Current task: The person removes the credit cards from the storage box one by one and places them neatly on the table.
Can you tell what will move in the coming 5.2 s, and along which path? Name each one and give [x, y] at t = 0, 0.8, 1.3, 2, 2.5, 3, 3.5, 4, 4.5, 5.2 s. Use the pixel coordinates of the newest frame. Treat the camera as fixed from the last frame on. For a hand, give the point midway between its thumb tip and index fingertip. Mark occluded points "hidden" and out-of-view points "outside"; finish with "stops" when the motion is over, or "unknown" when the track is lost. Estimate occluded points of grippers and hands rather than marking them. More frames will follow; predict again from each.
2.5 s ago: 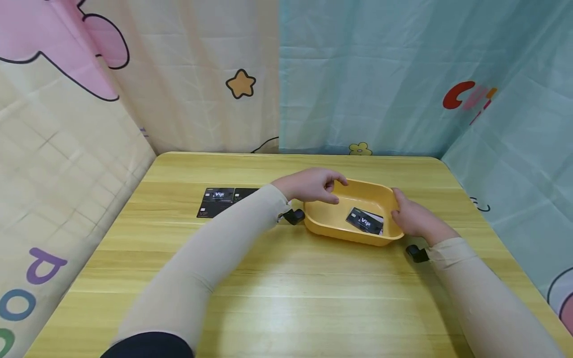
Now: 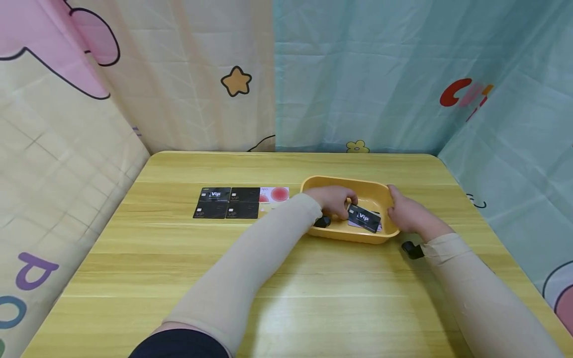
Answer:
black VIP card: [364, 218] [364, 219] [366, 214] [357, 193] [303, 190] [274, 211] [271, 227] stops
left hand: [350, 212] [353, 215] [356, 208] [345, 188] [293, 186] [262, 209] [261, 225] [263, 230] stops

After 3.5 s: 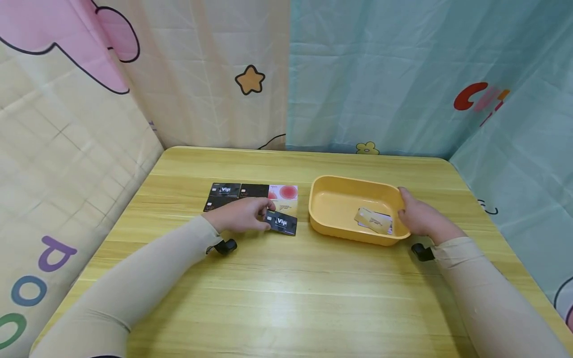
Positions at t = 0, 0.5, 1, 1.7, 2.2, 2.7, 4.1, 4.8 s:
black VIP card: [280, 223] [283, 225] [282, 225] [280, 226] [280, 226] [281, 226] [293, 231] [293, 231]
left hand: [270, 221] [271, 227] [271, 228] [269, 229] [270, 229] [270, 229] [340, 195] [365, 202]

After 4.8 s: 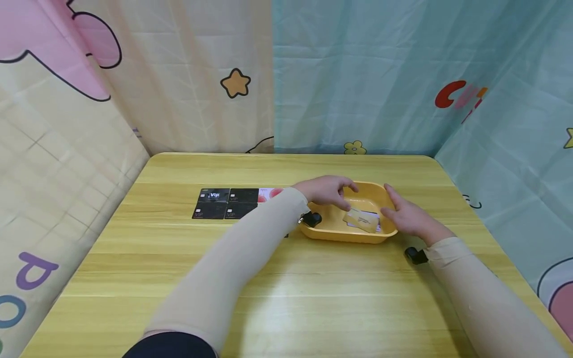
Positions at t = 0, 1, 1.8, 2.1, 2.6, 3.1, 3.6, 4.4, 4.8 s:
gold card: [361, 221] [361, 220] [362, 220] [362, 221] [364, 221] [363, 217] [359, 207] [320, 193] [288, 200]
left hand: [353, 201] [348, 216] [348, 217] [351, 219] [352, 217] [351, 211] [346, 202] [306, 192] [273, 199]

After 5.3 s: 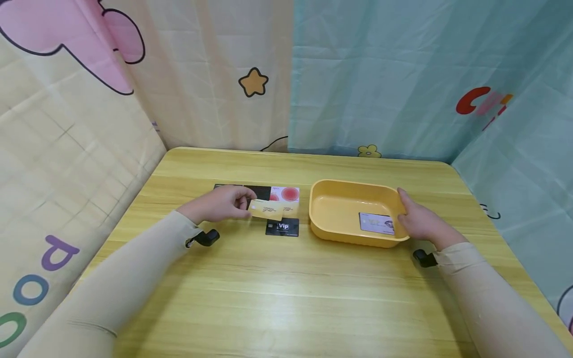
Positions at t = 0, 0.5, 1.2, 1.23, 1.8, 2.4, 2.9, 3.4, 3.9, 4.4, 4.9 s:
gold card: [266, 210] [250, 218] [250, 225] stops
left hand: [251, 209] [236, 218] [234, 224] [234, 224] [234, 224] [236, 226] [238, 228] [238, 228] [242, 222] [278, 204] [322, 192]

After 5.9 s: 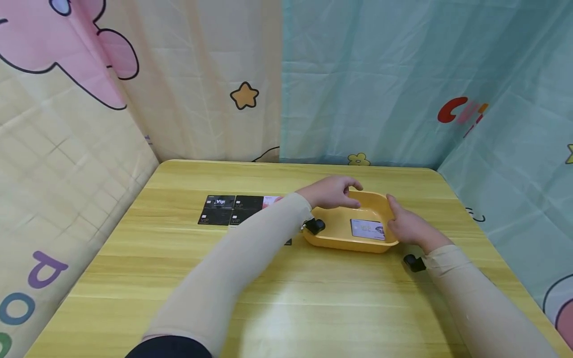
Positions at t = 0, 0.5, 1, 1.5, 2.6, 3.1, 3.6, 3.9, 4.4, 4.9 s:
left hand: [360, 198] [365, 208] [362, 224] [361, 228] [359, 228] [357, 228] [356, 226] stops

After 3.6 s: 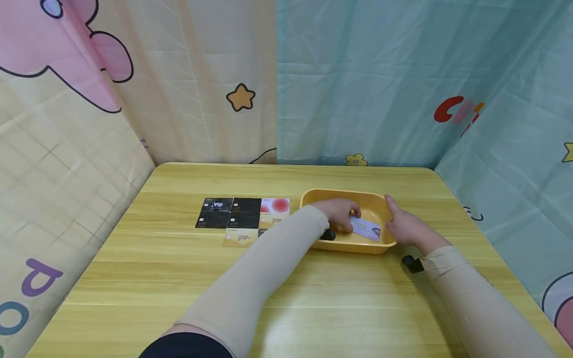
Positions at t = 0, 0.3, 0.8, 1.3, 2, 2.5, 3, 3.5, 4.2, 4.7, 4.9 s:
pale lavender picture card: [365, 229] [365, 228] [365, 229] [368, 228] [368, 226] [369, 223] [366, 215] [356, 204] [324, 198] [292, 199] [279, 203]
left hand: [354, 227] [354, 226] [353, 225] [355, 223] [358, 221] [360, 218] [358, 209] [348, 199] [314, 195] [281, 198] [268, 201]

